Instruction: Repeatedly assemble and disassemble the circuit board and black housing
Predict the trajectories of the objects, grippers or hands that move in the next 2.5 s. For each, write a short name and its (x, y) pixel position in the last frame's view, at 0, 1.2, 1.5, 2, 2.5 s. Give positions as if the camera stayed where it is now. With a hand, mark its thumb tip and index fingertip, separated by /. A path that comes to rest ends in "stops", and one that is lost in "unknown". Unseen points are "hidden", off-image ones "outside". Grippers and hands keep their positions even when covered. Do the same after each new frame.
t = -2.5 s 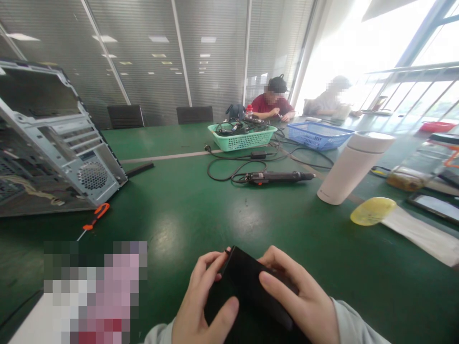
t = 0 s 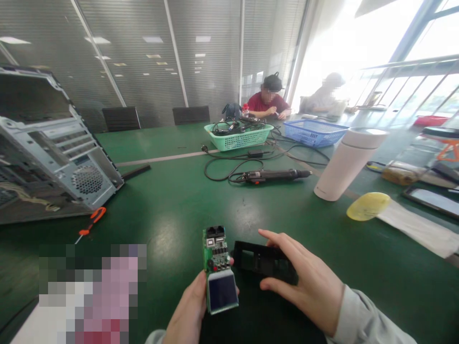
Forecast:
green circuit board with display: (219, 269) (219, 268) (217, 266) (235, 276) (245, 307)
black plastic housing: (265, 263) (358, 235) (368, 231) (384, 244) (384, 244)
left hand: (200, 268)/(225, 265) (204, 268)/(228, 263) (197, 266)/(224, 267) (238, 292)/(229, 268) (242, 321)/(245, 289)
right hand: (263, 274)/(257, 234) (349, 229)/(365, 228) (346, 229)/(365, 222) (308, 229)/(304, 209) (257, 325)/(242, 280)

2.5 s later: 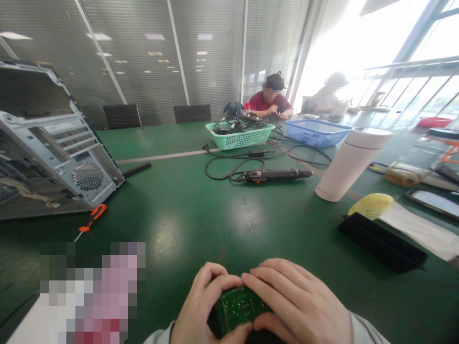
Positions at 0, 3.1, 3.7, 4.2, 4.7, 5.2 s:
green circuit board with display: (245, 307) (366, 230) (254, 261) (255, 263) (257, 264) (257, 282)
black plastic housing: (382, 243) (363, 236) (247, 268) (265, 274) (254, 274) (259, 283)
left hand: (242, 321)/(245, 289) (223, 295)/(234, 277) (220, 285)/(226, 253) (220, 293)/(218, 249) (213, 278)/(214, 248) (227, 292)/(232, 273)
right hand: (258, 325)/(242, 280) (351, 235)/(360, 222) (256, 276)/(250, 259) (261, 251)/(264, 294) (255, 282)/(255, 263) (269, 292)/(253, 264)

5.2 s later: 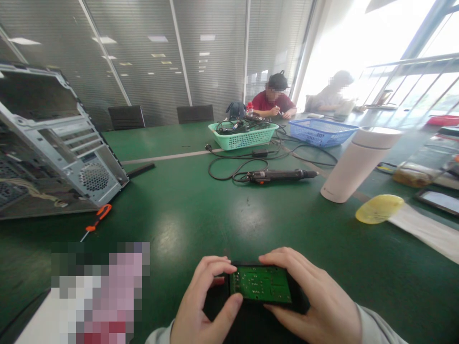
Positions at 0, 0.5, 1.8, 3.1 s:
green circuit board with display: (263, 284) (259, 287) (221, 279) (220, 274)
black plastic housing: (268, 287) (265, 289) (279, 259) (364, 233)
left hand: (232, 293)/(237, 274) (230, 299)/(233, 278) (208, 262)/(225, 260) (207, 257)/(222, 265)
right hand: (274, 294)/(259, 266) (258, 304)/(256, 268) (277, 245)/(272, 236) (361, 229)/(367, 233)

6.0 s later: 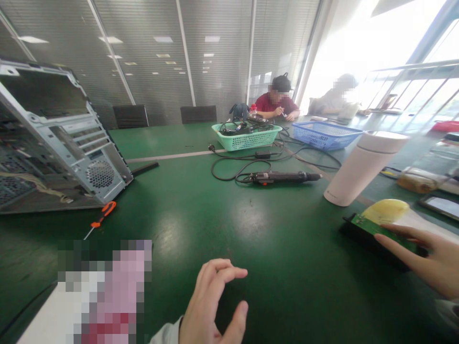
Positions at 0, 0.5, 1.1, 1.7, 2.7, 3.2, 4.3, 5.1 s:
green circuit board with display: (384, 233) (344, 242) (265, 261) hidden (263, 277) (263, 282) (223, 264) (221, 269)
black plastic housing: (380, 244) (335, 253) (268, 266) (282, 279) (271, 277) (270, 282) (278, 263) (289, 273)
left hand: (232, 300)/(247, 278) (233, 300)/(246, 276) (231, 291)/(232, 252) (236, 302)/(236, 253) (233, 288)/(238, 270) (232, 291)/(237, 274) (211, 264)/(220, 257) (206, 263)/(229, 260)

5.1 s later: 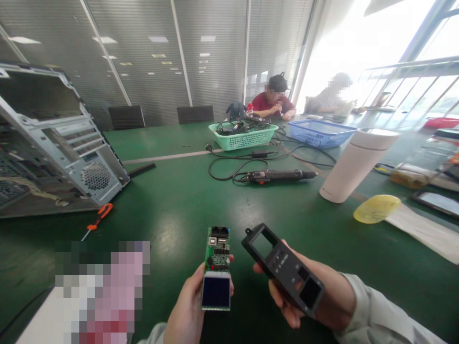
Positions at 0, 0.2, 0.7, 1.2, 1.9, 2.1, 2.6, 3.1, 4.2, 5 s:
green circuit board with display: (217, 268) (217, 268) (219, 268) (220, 262) (236, 274) (238, 294) (254, 305) (377, 218) (361, 228) (255, 275)
black plastic housing: (283, 269) (280, 260) (327, 228) (356, 232) (367, 241) (367, 241) (367, 241) (367, 241) (356, 236) (255, 274)
left hand: (203, 263)/(225, 259) (203, 262)/(224, 259) (204, 262)/(225, 258) (201, 258)/(222, 257) (237, 291)/(234, 264) (240, 307)/(243, 275) (243, 326)/(244, 279) (230, 298)/(230, 259) (229, 294)/(233, 262) (226, 289)/(229, 254)
right hand: (278, 239)/(253, 271) (273, 243)/(260, 276) (318, 226)/(329, 224) (350, 229)/(362, 227) (274, 286)/(265, 238) outside/(241, 267) (270, 320)/(254, 281) (360, 220)/(379, 215) (352, 233)/(360, 227) (274, 286)/(253, 273)

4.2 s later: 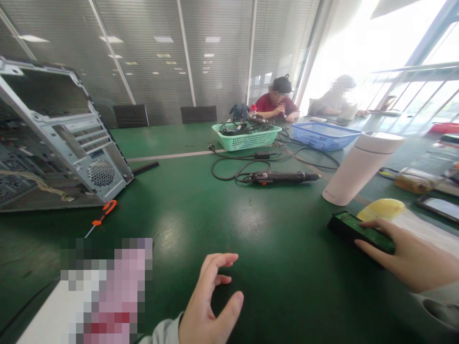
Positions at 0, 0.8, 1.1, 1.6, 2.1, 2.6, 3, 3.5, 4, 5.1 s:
green circuit board with display: (364, 231) (257, 273) (264, 263) (264, 265) (264, 268) (264, 282) (266, 289) (260, 305) (246, 284) (226, 266)
black plastic housing: (361, 238) (260, 271) (263, 276) (273, 279) (265, 268) (270, 283) (271, 288) (255, 270) (286, 264) (284, 279)
left hand: (231, 292)/(236, 261) (229, 287)/(232, 252) (229, 296)/(231, 254) (231, 291)/(234, 252) (229, 290)/(229, 253) (235, 289)/(239, 270) (243, 305)/(244, 282) (254, 314)/(254, 277) (236, 305)/(233, 270) (214, 259)/(231, 275)
right hand: (355, 235)/(363, 230) (276, 285)/(256, 272) (271, 285)/(260, 265) (270, 258)/(259, 316) (272, 283)/(264, 263) (274, 288)/(263, 263) (260, 305)/(260, 269) (265, 322)/(256, 281) (280, 266)/(281, 228) (277, 269)/(262, 288)

